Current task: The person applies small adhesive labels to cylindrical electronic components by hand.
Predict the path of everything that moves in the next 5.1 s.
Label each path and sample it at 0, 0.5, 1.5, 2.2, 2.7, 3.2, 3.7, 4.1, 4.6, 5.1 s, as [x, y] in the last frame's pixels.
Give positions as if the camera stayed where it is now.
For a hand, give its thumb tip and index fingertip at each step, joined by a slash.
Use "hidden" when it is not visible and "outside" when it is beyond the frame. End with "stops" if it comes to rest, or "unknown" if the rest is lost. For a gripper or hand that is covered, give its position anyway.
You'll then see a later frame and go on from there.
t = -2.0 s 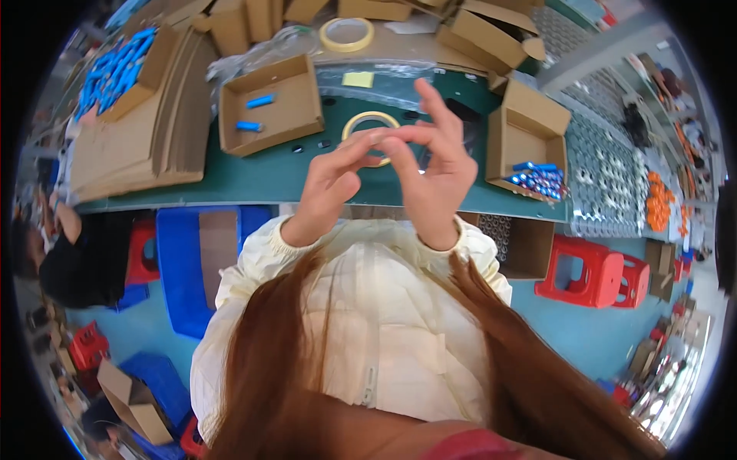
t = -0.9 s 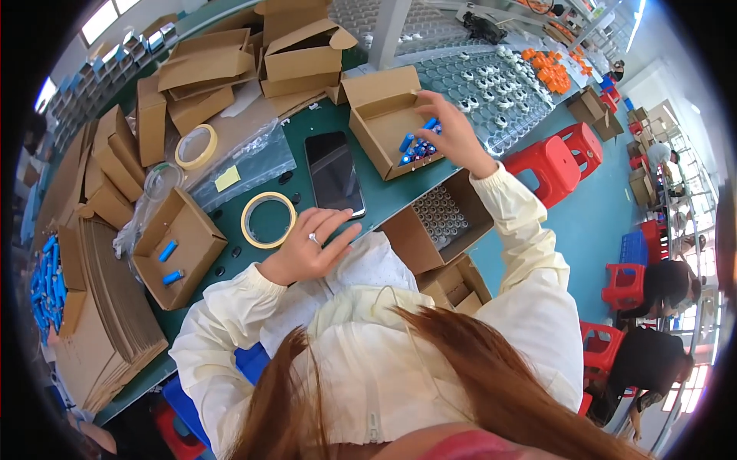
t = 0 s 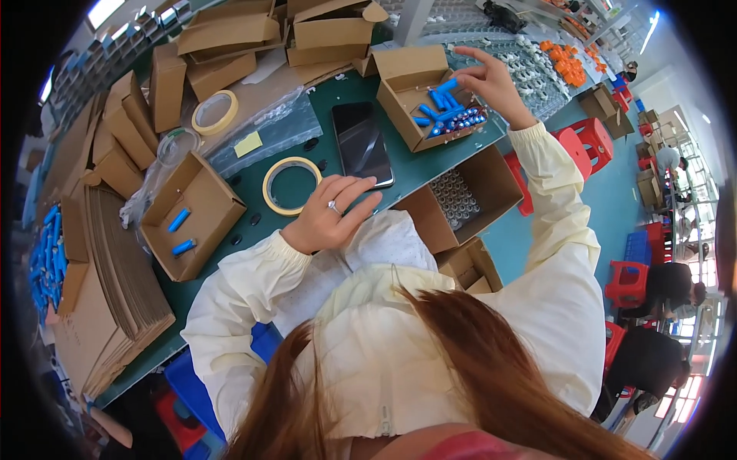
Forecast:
blue cylindrical battery with wires: [447, 86] [430, 77] [425, 94] [421, 76] [281, 170] [284, 177] [280, 183] stops
small piece of masking tape: hidden hidden hidden hidden hidden [267, 149] [277, 167] [270, 168] [263, 165] [280, 171]
left hand: [359, 205]/[376, 194] [356, 202]/[369, 191] [349, 213]/[358, 201] [348, 207]/[355, 193] [294, 182]/[277, 159] [287, 186]/[282, 171] stops
right hand: [461, 76]/[454, 49] [434, 69]/[431, 47] [434, 76]/[427, 57] [433, 70]/[432, 50] [290, 158]/[263, 127] [273, 136]/[271, 144] [268, 159]/[269, 157] [281, 170]/[278, 167] [269, 159]/[269, 155] [280, 163]/[283, 159]

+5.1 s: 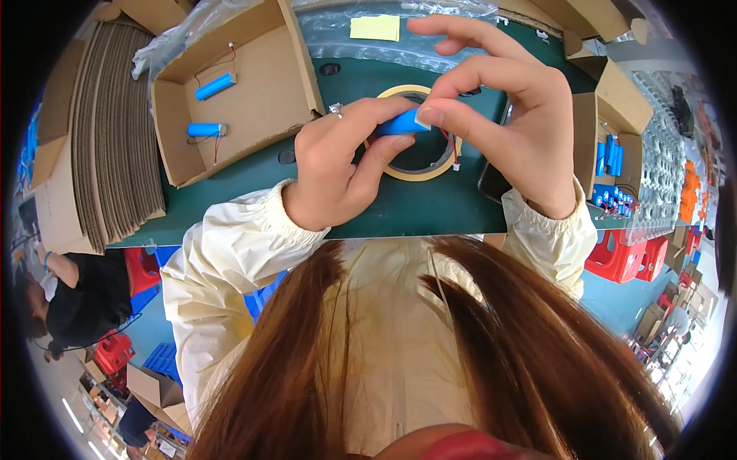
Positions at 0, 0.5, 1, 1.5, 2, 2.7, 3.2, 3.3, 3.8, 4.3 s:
roll of cream masking tape: [413, 133] [413, 133] [413, 133] [413, 133] [413, 133] [413, 133] [413, 133] [413, 133] [413, 133] [423, 106]
blue cylindrical battery with wires: [402, 123] [396, 120] [383, 112] [374, 113] [385, 91] [305, 38] [238, 73] [240, 77] stops
small piece of masking tape: [423, 120] [411, 118] [408, 98] hidden hidden [317, 17] [252, 59] hidden hidden hidden
left hand: [403, 135]/[409, 107] [399, 131]/[402, 104] [389, 124]/[386, 100] [386, 116]/[385, 97] [400, 97]/[402, 78] [312, 52]/[311, 32] [236, 84]/[230, 55] [245, 83]/[237, 54] [393, 178]/[408, 146] [417, 135]/[411, 123]
right hand: [431, 108]/[440, 104] [412, 109]/[404, 102] [398, 114]/[389, 93] [392, 91]/[390, 74] [396, 75]/[370, 71] [388, 89]/[374, 62] [422, 53]/[408, 29] [448, 41]/[440, 19] [476, 69]/[472, 62] [480, 91]/[478, 84]

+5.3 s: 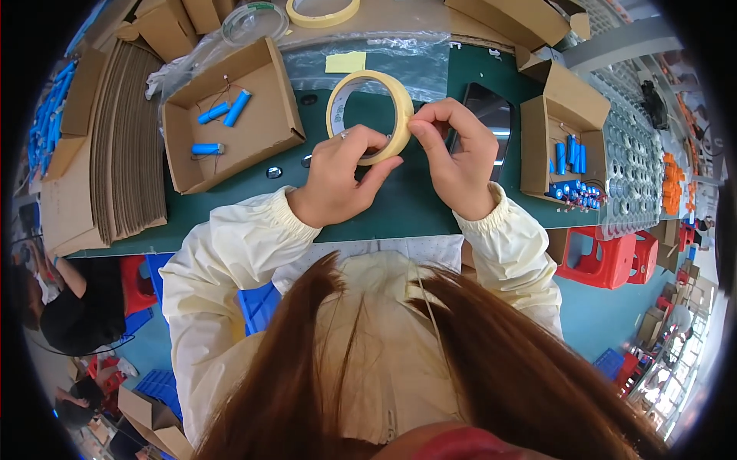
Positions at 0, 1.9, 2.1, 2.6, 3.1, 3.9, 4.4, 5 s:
roll of cream masking tape: [370, 117] [376, 115] [376, 117] [381, 118] [362, 107] [377, 100] [366, 115] [366, 115]
strip of masking tape: hidden [431, 107] [434, 106] [441, 108] [479, 98] [476, 78] [389, 121] [387, 131]
left hand: [396, 162]/[382, 147] [391, 155]/[385, 140] [385, 153]/[381, 139] [387, 145]/[377, 134] [379, 134]/[369, 123] [373, 136]/[372, 130] [380, 151]/[376, 117] [374, 136]/[375, 132]
right hand: [413, 122]/[417, 119] [450, 96]/[447, 97] [454, 100]/[448, 99] [465, 103]/[461, 103] [505, 96]/[499, 90] [506, 106]/[502, 84] [430, 134]/[422, 112] [406, 140]/[399, 112]

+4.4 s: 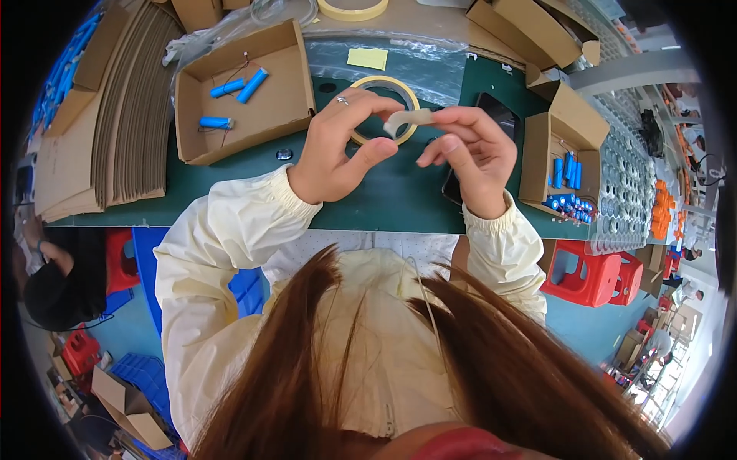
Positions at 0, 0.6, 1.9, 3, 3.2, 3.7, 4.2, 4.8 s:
blue cylindrical battery with wires: hidden hidden hidden [572, 169] [572, 169] [578, 172] [610, 181] [488, 210]
strip of masking tape: [408, 117] [403, 127] [393, 166] [376, 137] [376, 133] [384, 137] [392, 128] [369, 64]
left hand: [396, 144]/[396, 111] [389, 129]/[391, 126] [387, 147]/[388, 156] [377, 134]/[385, 125] [375, 131]/[382, 121] [375, 138]/[390, 116] [375, 143]/[394, 103] [390, 176]/[363, 61]
right hand: [446, 134]/[438, 113] [419, 137]/[416, 111] [403, 166]/[401, 169] [593, 170]/[626, 155] [577, 161]/[609, 127] [586, 159]/[617, 127] [620, 174]/[652, 174] [475, 162]/[575, 155]

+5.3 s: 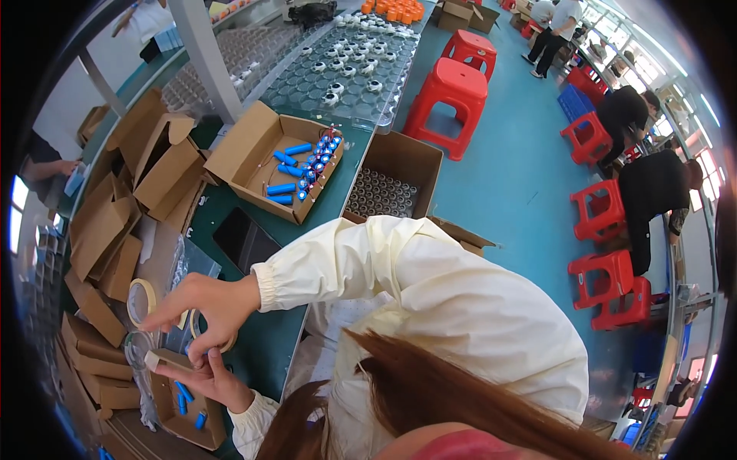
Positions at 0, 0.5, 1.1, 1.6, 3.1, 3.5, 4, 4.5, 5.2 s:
blue cylindrical battery with wires: [214, 333] [196, 344] [228, 336] [220, 334] [214, 336] [219, 333] [213, 339] [202, 342] hidden
strip of masking tape: [152, 361] [155, 351] [183, 352] [177, 345] [185, 344] [179, 344] [181, 331] [175, 342] hidden
small piece of masking tape: hidden hidden [196, 314] [203, 326] [206, 327] [214, 324] hidden hidden hidden
left hand: [209, 346]/[159, 352] [203, 342]/[157, 354] [234, 346]/[179, 357] [226, 340]/[166, 357] [224, 344]/[168, 358] [226, 340]/[170, 358] [223, 335]/[167, 354] [213, 341]/[164, 369] [184, 360]/[190, 353]
right hand: [189, 345]/[145, 326] [163, 315]/[162, 317] [197, 310]/[201, 313] [199, 322]/[206, 322] [209, 334]/[196, 330] [206, 327]/[190, 321] [209, 322]/[196, 324] [213, 320]/[188, 332] [203, 315]/[186, 315]

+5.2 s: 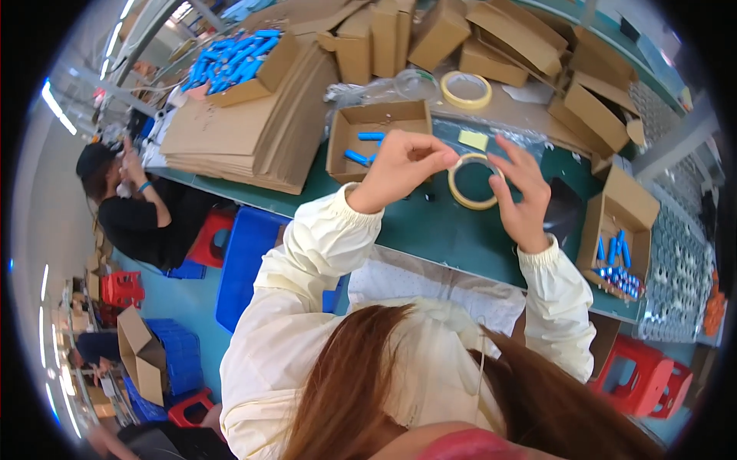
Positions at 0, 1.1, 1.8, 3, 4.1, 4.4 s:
strip of masking tape: hidden [493, 189] [487, 192] [490, 183] [497, 188] [526, 157]
left hand: [450, 154]/[454, 160] [475, 191]/[497, 181] [485, 190]/[493, 184] [485, 183]/[485, 183] [480, 196]/[486, 192] [486, 194]/[494, 190]
right hand: [496, 177]/[493, 157] [505, 181]/[501, 172] [497, 183]/[495, 174] [502, 177]/[503, 164] [506, 176]/[501, 179] [537, 165]/[527, 156]

